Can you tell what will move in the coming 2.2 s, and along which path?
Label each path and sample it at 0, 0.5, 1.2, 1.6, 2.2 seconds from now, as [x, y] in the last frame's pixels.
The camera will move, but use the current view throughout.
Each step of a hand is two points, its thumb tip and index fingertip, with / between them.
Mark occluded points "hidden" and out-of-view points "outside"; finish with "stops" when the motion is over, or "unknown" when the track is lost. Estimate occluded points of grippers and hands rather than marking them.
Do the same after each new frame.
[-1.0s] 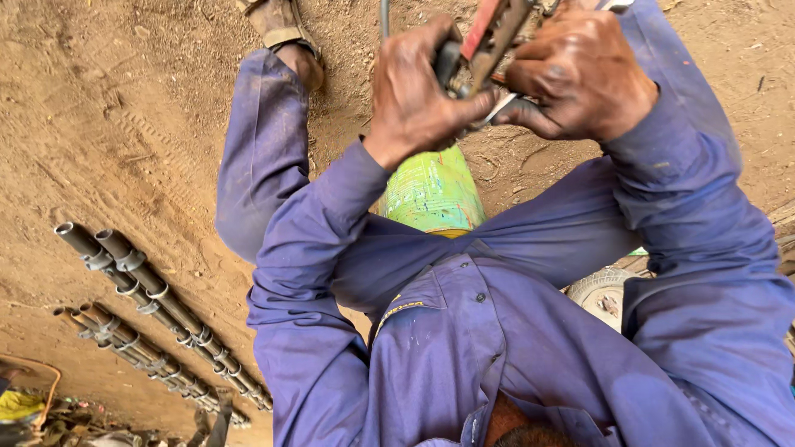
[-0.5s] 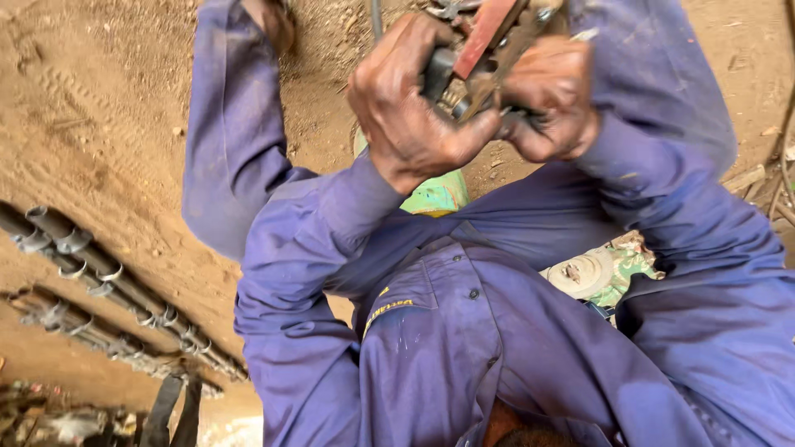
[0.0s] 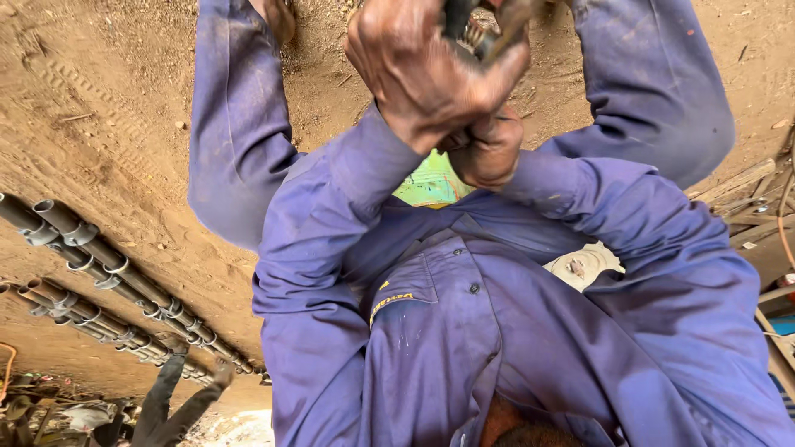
rusty spring clamp with red handle: [482, 27] outside [462, 1] outside [478, 41]
small silver wrench: [494, 82] [477, 60] [498, 57] [489, 61] [504, 96]
left hand: [511, 35]/[469, 11] outside [497, 33]/outside [493, 28]/outside [490, 69]/[443, 29]
right hand: [479, 115]/[465, 121] [493, 69]/[521, 66] [485, 79]/[533, 48] [474, 85]/[518, 53] [482, 120]/[509, 96]

